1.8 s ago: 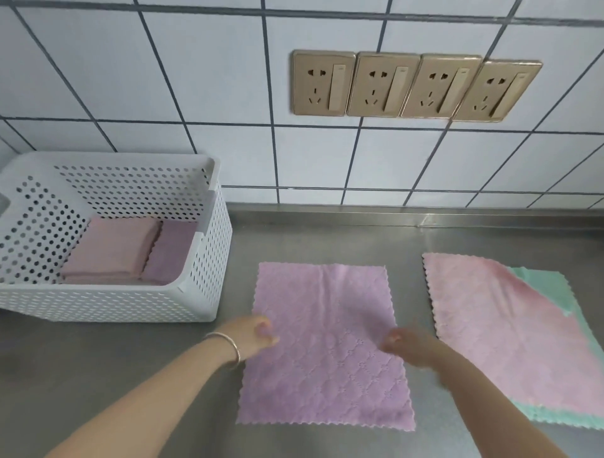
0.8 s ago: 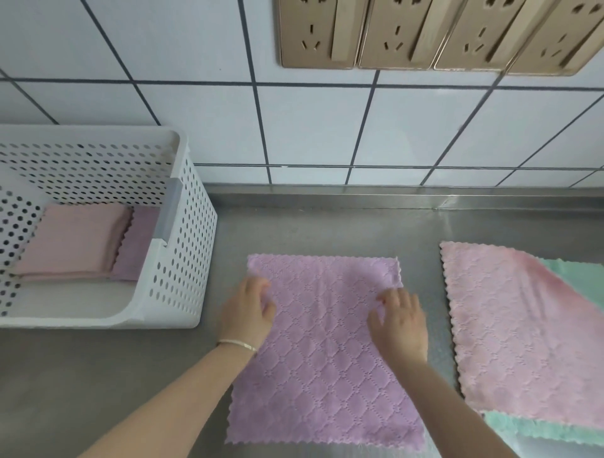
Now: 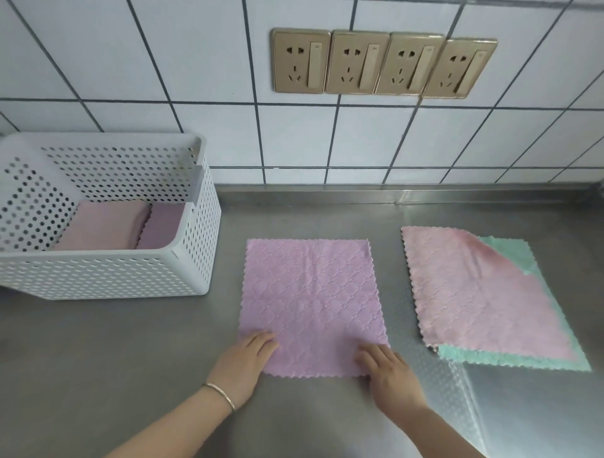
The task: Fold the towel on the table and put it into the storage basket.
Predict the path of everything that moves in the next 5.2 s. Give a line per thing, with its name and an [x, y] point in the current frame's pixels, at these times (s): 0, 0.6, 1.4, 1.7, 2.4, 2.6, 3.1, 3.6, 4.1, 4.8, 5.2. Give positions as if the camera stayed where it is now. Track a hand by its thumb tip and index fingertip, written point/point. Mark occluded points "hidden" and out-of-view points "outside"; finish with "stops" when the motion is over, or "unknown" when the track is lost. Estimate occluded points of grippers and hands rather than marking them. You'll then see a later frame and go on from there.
purple and grey towel: [312, 304] [309, 303] [313, 338] [313, 333] [312, 331] [312, 330] [312, 329] [312, 329] [312, 329] [310, 332] [277, 321]
left hand: [255, 370]/[276, 353] [237, 342]/[254, 338] [249, 315]/[248, 326] [246, 299]/[255, 300] [250, 295]/[245, 296] [251, 295]/[244, 305] [251, 329]/[256, 306] [284, 348]/[283, 319] [289, 355]/[286, 319] [328, 353]/[328, 309] [335, 293]/[342, 304]
right hand: [371, 378]/[358, 369] [385, 340]/[377, 334] [379, 323]/[374, 327] [373, 306]/[374, 316] [371, 302]/[374, 315] [369, 301]/[379, 306] [385, 331]/[390, 335] [328, 341]/[333, 325] [338, 347]/[351, 324] [372, 335]/[379, 340] [325, 315]/[324, 287]

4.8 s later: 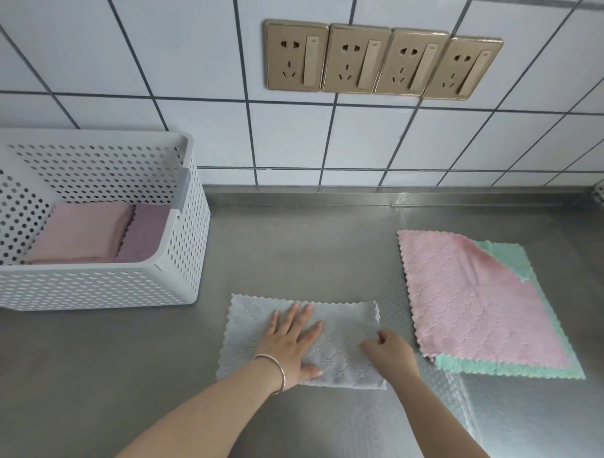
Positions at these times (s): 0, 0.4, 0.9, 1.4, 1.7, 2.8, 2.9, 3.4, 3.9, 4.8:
purple and grey towel: [304, 342] [270, 334] [270, 329] [261, 333] [263, 334] [262, 335] [264, 335] [264, 335] [264, 335] [265, 353]
left hand: [322, 363]/[322, 317] [330, 304]/[337, 316] [250, 301]/[253, 310] [226, 321]/[226, 312] [234, 322]/[232, 312] [231, 325]/[222, 313] [235, 331]/[223, 310] [266, 340]/[259, 308] [241, 329]/[234, 310] [243, 338]/[249, 343]
right hand: [368, 345]/[375, 350] [320, 327]/[319, 297] [294, 380]/[291, 326] [292, 369]/[285, 329] [296, 365]/[290, 325] [283, 375]/[278, 336] [273, 374]/[278, 337] [274, 331]/[289, 307] [283, 349]/[289, 320] [291, 340]/[279, 346]

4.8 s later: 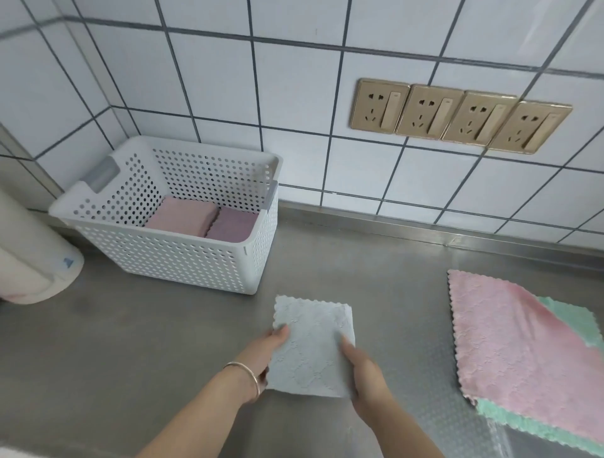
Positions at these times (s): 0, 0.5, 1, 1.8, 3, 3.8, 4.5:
purple and grey towel: [312, 347] [275, 300] [173, 181] [230, 221] [231, 237] [228, 223] [228, 223]
left hand: [296, 328]/[297, 336] [233, 279]/[237, 303] [133, 150]/[141, 154] [214, 210]/[212, 215] [222, 238]/[237, 216] [328, 291]/[332, 284] [463, 417]/[470, 391]
right hand: [337, 341]/[324, 345] [303, 286]/[292, 289] [205, 179]/[211, 202] [261, 211]/[262, 209] [249, 234]/[258, 217] [323, 311]/[321, 298] [499, 434]/[502, 415]

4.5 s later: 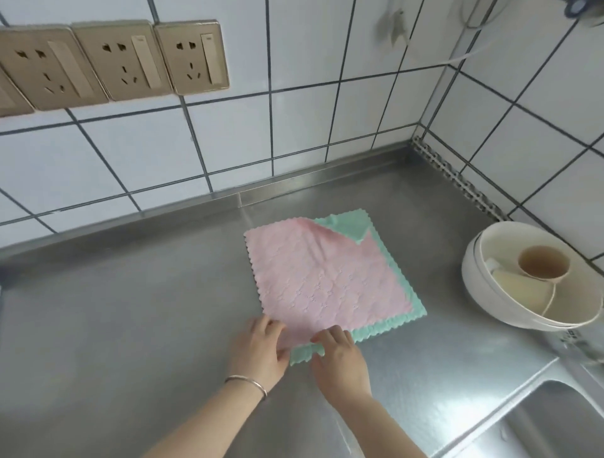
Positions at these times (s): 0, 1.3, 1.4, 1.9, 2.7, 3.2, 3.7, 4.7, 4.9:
pink and green towel: [326, 278] [133, 339] [113, 373] [60, 278] [144, 373] stops
left hand: [283, 377]/[283, 347] outside outside outside outside [101, 359]/[104, 335] [94, 344]/[72, 314] outside outside
right hand: [314, 371]/[310, 353] [178, 317]/[194, 330] [138, 322]/[174, 336] [114, 249]/[118, 258] [205, 423]/[226, 424] [128, 345]/[139, 327] [160, 300]/[190, 267] [229, 424]/[228, 398] [248, 424]/[222, 413]

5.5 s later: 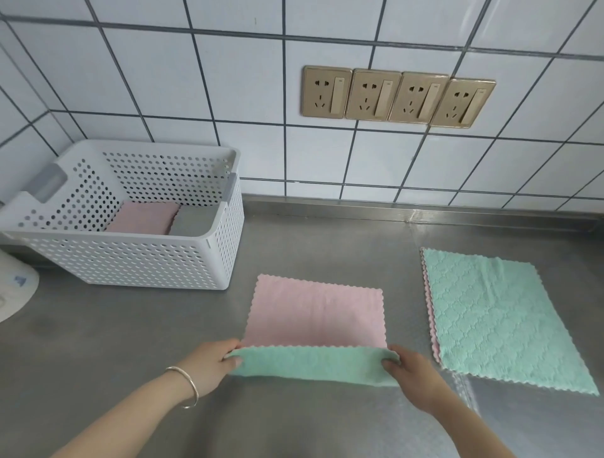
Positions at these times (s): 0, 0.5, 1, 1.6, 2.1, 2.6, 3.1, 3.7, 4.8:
pink and green towel: [316, 335] [319, 361] [318, 350] stops
left hand: [243, 355]/[248, 356] [253, 345]/[254, 353] [259, 316]/[260, 315] [260, 311]/[251, 309] [260, 310]/[251, 306] [261, 311]/[252, 316] [253, 320]/[241, 329] [258, 348]/[261, 322] [312, 375]/[299, 334]
right hand: [385, 363]/[385, 371] [387, 367]/[380, 366] [380, 326]/[381, 331] [377, 319]/[379, 326] [380, 317]/[378, 318] [375, 315]/[385, 318] [384, 331]/[386, 328] [387, 351]/[392, 348] [358, 356]/[375, 332]

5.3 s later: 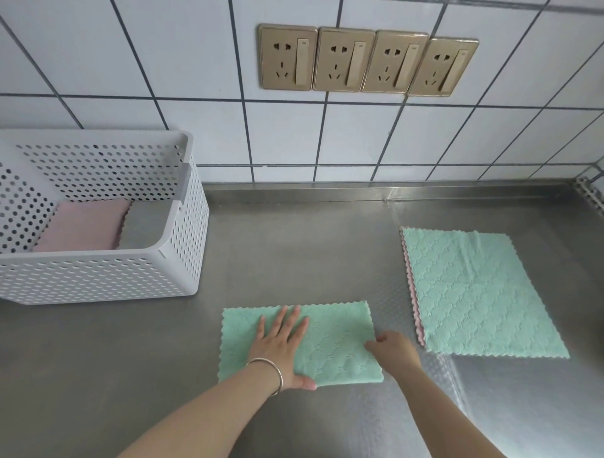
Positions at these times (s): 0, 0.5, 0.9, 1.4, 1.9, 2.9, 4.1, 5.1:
pink and green towel: [302, 345] [268, 344] [267, 342] [260, 348] [260, 347] [262, 349] [267, 371] [35, 166]
left hand: [315, 383]/[307, 312] [325, 307]/[324, 327] [248, 317]/[243, 332] [229, 329]/[227, 338] [231, 330]/[223, 337] [262, 357]/[256, 323] [245, 356]/[250, 368] outside
right hand: [370, 347]/[371, 352] [320, 345]/[315, 335] [285, 399]/[279, 329] [281, 399]/[278, 341] [283, 393]/[281, 341] [273, 357]/[284, 324] [291, 351]/[286, 360] [80, 161]/[82, 176]

